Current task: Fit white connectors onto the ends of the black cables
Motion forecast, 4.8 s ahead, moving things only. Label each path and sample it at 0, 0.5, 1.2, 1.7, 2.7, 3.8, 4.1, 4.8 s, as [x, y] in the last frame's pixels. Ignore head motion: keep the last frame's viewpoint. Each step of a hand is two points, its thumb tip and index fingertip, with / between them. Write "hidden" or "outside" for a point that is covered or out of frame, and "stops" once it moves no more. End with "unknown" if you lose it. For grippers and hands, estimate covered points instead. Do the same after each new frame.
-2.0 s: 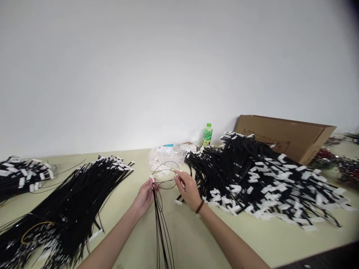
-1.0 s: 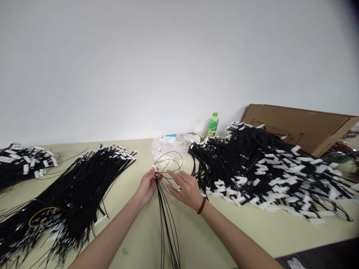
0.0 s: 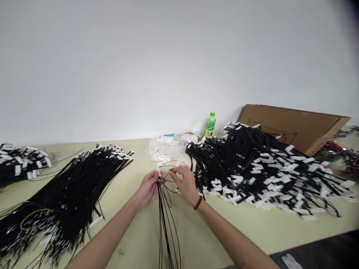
left hand: [159, 171]/[162, 174] [152, 166]/[156, 169] [161, 171]/[162, 175] [159, 171]/[161, 172] [164, 176]/[167, 179] [166, 177]/[167, 182] [166, 177]/[167, 183] [162, 172]/[164, 176]
right hand: [171, 171]/[170, 173] [167, 182]/[160, 182] [167, 173]/[167, 173] [187, 174]/[186, 178] [174, 174]/[172, 177] [172, 177]/[170, 179] [171, 176]/[169, 178] [169, 185]/[161, 187]

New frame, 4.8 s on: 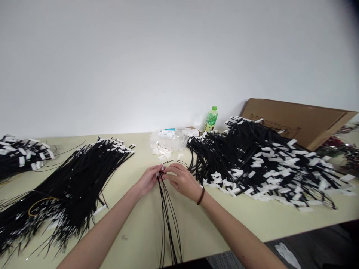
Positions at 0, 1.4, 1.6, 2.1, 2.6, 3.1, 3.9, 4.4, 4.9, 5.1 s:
left hand: [163, 165]/[165, 169] [165, 166]/[166, 171] [165, 166]/[166, 171] [166, 167]/[166, 173] [165, 168]/[166, 173] [166, 168]/[165, 174] [167, 170]/[167, 177] stops
right hand: [170, 177]/[162, 178] [172, 168]/[167, 168] [198, 150]/[194, 153] [180, 162]/[178, 165] [178, 166]/[178, 170] [178, 166]/[177, 170] [174, 170]/[172, 173] [174, 168]/[175, 172] stops

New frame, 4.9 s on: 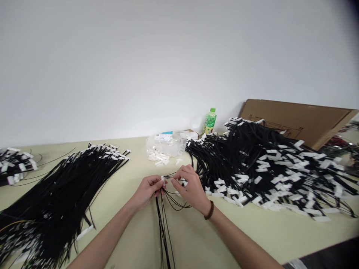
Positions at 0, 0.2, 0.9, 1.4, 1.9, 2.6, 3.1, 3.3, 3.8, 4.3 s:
black cable bundle with white connector: [161, 191] [161, 192] [162, 194] [157, 187] [155, 186] [156, 191] stops
left hand: [166, 181]/[166, 186] [167, 181]/[166, 188] [168, 184]/[165, 192] [159, 175]/[161, 179] [156, 173]/[158, 176] [155, 172]/[158, 176] [155, 171]/[157, 175] [154, 170]/[157, 174] [154, 169]/[157, 174] [157, 171]/[159, 174]
right hand: [173, 178]/[174, 183] [174, 178]/[175, 183] [171, 182]/[171, 188] [170, 183]/[166, 176] [170, 184]/[165, 186] [164, 191]/[156, 191] [166, 188]/[158, 188] [164, 190]/[156, 190] [160, 194]/[152, 193] [177, 173]/[173, 170]

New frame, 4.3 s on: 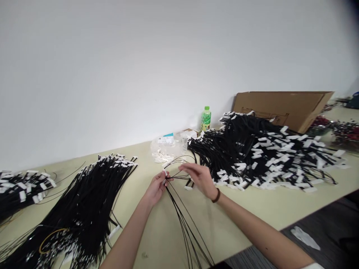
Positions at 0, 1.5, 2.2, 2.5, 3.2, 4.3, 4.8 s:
black cable bundle with white connector: [168, 187] [173, 190] [175, 190] [175, 191] [162, 185] [161, 191] [163, 190]
left hand: [166, 171]/[168, 173] [175, 176]/[175, 180] [177, 177]/[176, 181] [178, 178]/[177, 183] [160, 172]/[162, 174] [162, 176]/[162, 179] [166, 179]/[167, 180]
right hand: [184, 169]/[181, 167] [180, 173]/[180, 176] [181, 174]/[182, 178] [181, 175]/[182, 180] [175, 188]/[169, 189] [201, 155]/[194, 156] [178, 170]/[176, 172]

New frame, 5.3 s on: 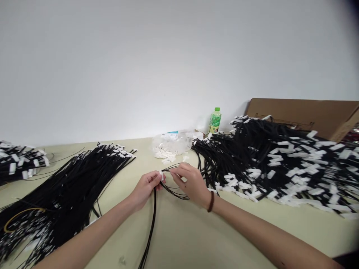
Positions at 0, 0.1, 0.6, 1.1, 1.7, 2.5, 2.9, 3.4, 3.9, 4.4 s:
black cable bundle with white connector: [159, 185] [159, 184] [159, 186] [159, 187] [160, 189] [159, 195] [158, 195] [157, 192] [158, 191] [157, 187]
left hand: [164, 175]/[165, 182] [164, 175]/[165, 182] [165, 176]/[165, 183] [165, 177]/[166, 183] [166, 180]/[166, 187] [165, 185]/[163, 192] [163, 182]/[162, 189] [160, 177]/[163, 184] [162, 176]/[163, 183] [160, 175]/[162, 179]
right hand: [173, 174]/[170, 177] [173, 174]/[172, 178] [174, 176]/[173, 181] [174, 178]/[173, 182] [173, 178]/[174, 184] [169, 181]/[170, 187] [170, 183]/[165, 182] [162, 195]/[157, 194] [161, 192]/[159, 193] [157, 188]/[159, 190]

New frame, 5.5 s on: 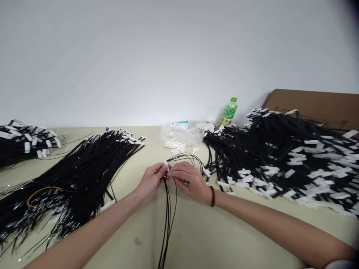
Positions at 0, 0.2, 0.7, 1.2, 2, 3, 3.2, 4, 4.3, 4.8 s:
left hand: [169, 164]/[173, 170] [169, 165]/[172, 169] [168, 164]/[171, 170] [169, 163]/[172, 169] [169, 163]/[172, 169] [175, 168]/[178, 175] [176, 169]/[179, 177] [173, 166]/[176, 175] stops
right hand: [174, 177]/[167, 177] [177, 168]/[170, 169] [214, 124]/[212, 128] [190, 192]/[180, 193] [228, 132]/[226, 126] [190, 176]/[187, 177] [188, 178]/[186, 179] [174, 189]/[169, 189] [172, 186]/[170, 187] [188, 163]/[185, 164]

